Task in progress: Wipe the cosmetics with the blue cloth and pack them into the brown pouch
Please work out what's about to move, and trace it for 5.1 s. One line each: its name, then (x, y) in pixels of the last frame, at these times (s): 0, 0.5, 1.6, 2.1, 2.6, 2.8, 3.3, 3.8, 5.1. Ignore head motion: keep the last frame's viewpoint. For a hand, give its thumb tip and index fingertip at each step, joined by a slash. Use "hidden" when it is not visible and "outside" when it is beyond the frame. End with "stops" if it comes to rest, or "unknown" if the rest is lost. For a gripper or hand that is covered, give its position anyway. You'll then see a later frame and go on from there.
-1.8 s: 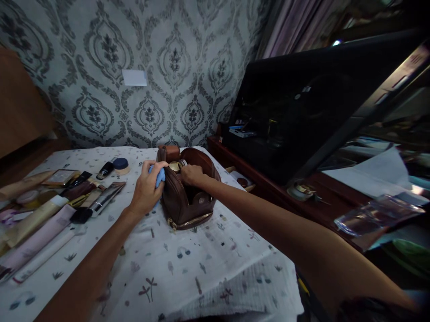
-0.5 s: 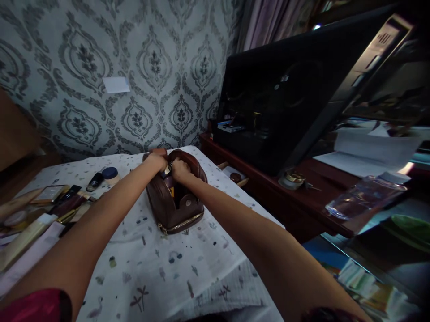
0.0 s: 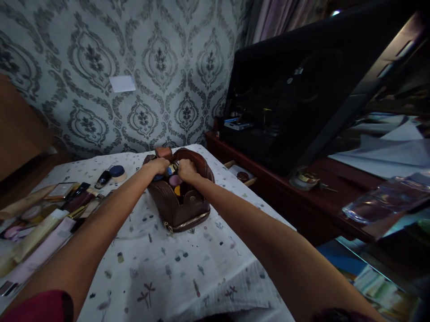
blue cloth: (159, 176) (174, 157) (151, 204) (151, 208) (151, 209) (150, 209) (152, 210) (136, 211) (103, 222)
left hand: (168, 176)/(167, 171) (173, 150)/(177, 146) (156, 200)/(157, 199) (156, 201)/(156, 200) (156, 202)/(156, 201) (156, 202)/(156, 201) (156, 202)/(157, 200) (137, 210)/(141, 208) (102, 210)/(97, 209)

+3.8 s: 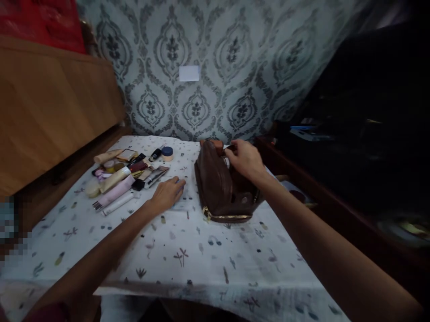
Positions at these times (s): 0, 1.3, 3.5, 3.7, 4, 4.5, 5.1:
blue cloth: (180, 189) (154, 188) (132, 163) (133, 162) (143, 164) (154, 171) (173, 183)
square gold compact with black disc: (126, 155) (126, 155) (140, 155) (141, 153) (155, 156) (167, 165) (183, 170)
left hand: (182, 189)/(184, 188) (156, 178)/(151, 177) (136, 153)/(132, 155) (139, 154)/(134, 154) (149, 153)/(148, 155) (164, 162)/(155, 165) (166, 181)/(173, 179)
right hand: (226, 150)/(229, 145) (171, 184)/(167, 184) (169, 187)/(166, 188) (169, 187)/(166, 188) (169, 188)/(165, 188) (173, 186)/(169, 183) (185, 176)/(188, 167)

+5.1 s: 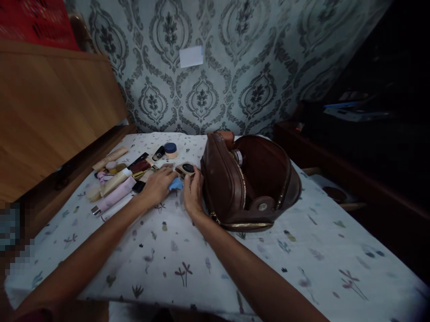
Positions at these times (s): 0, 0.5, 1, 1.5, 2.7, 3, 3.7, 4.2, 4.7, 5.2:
blue cloth: (176, 184) (164, 185) (161, 182) (151, 181) (136, 192) (139, 182) (133, 191) (183, 167) (149, 196) (160, 185)
square gold compact with black disc: (186, 169) (184, 171) (185, 171) (186, 171) (183, 172) (183, 172) (183, 172) (183, 174) (168, 195) (170, 194)
left hand: (168, 182)/(176, 180) (160, 180)/(163, 181) (156, 178)/(158, 180) (145, 175)/(148, 177) (127, 190)/(134, 179) (127, 183)/(138, 172) (120, 195)/(132, 184) (180, 170)/(179, 167) (161, 174)/(161, 177) (158, 183)/(163, 178)
right hand: (188, 176)/(192, 165) (182, 180)/(183, 172) (182, 181)/(182, 175) (181, 181)/(181, 176) (180, 182)/(180, 179) (181, 183)/(180, 179) (181, 185)/(181, 179) (184, 182)/(189, 172) (173, 185)/(175, 185) (167, 204)/(172, 184)

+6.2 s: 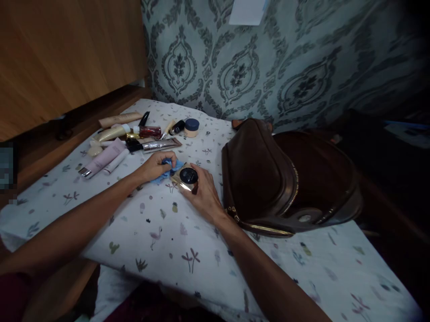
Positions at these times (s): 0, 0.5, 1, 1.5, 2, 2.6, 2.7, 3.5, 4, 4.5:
blue cloth: (169, 170) (165, 172) (168, 173) (168, 173) (167, 176) (170, 187) (169, 187) (158, 175) (159, 185) (163, 174)
left hand: (170, 168)/(173, 168) (169, 171)/(169, 172) (174, 172)/(180, 170) (172, 171)/(179, 168) (174, 176)/(178, 173) (174, 190)/(174, 184) (173, 187)/(174, 182) (168, 174)/(170, 171) (161, 186)/(166, 181) (167, 174)/(168, 170)

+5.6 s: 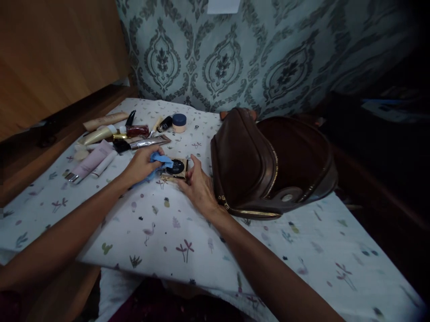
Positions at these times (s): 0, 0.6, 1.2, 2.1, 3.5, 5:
blue cloth: (160, 164) (178, 159) (187, 167) (160, 162) (157, 150) (174, 168)
square gold compact with black disc: (175, 168) (179, 167) (188, 170) (178, 166) (174, 161) (187, 156)
left hand: (162, 161)/(163, 157) (168, 159)/(176, 155) (177, 167)/(189, 166) (162, 163)/(167, 159) (159, 149)/(164, 142) (170, 168)/(183, 167)
right hand: (177, 179)/(188, 155) (178, 178)/(195, 148) (178, 177)/(197, 148) (178, 181)/(186, 156) (179, 160)/(172, 170) (187, 157)/(184, 162)

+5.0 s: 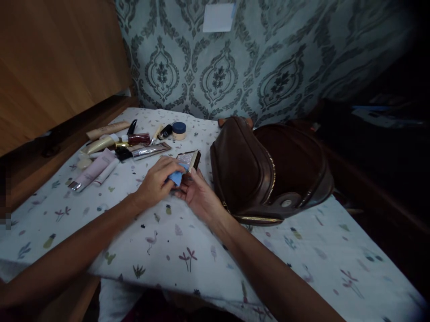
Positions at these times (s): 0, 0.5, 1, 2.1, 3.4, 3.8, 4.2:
blue cloth: (177, 176) (186, 177) hidden (191, 182) stops
square gold compact with black disc: (188, 164) (191, 162) (184, 164) (185, 166) (255, 154) (303, 138) (269, 151)
brown leather pouch: (269, 172) (269, 172) (269, 172) (269, 172) (269, 172) (265, 181) (261, 181)
left hand: (171, 175)/(185, 174) (172, 177)/(185, 179) (170, 171)/(172, 173) (178, 169)/(176, 160) (194, 161)/(196, 155) (269, 188)/(296, 173) (264, 189)/(296, 173)
right hand: (188, 165)/(185, 169) (193, 162)/(187, 170) (193, 164)/(187, 168) (202, 156)/(191, 163) (271, 163)/(266, 135) (317, 142)/(325, 108) (268, 160)/(269, 144)

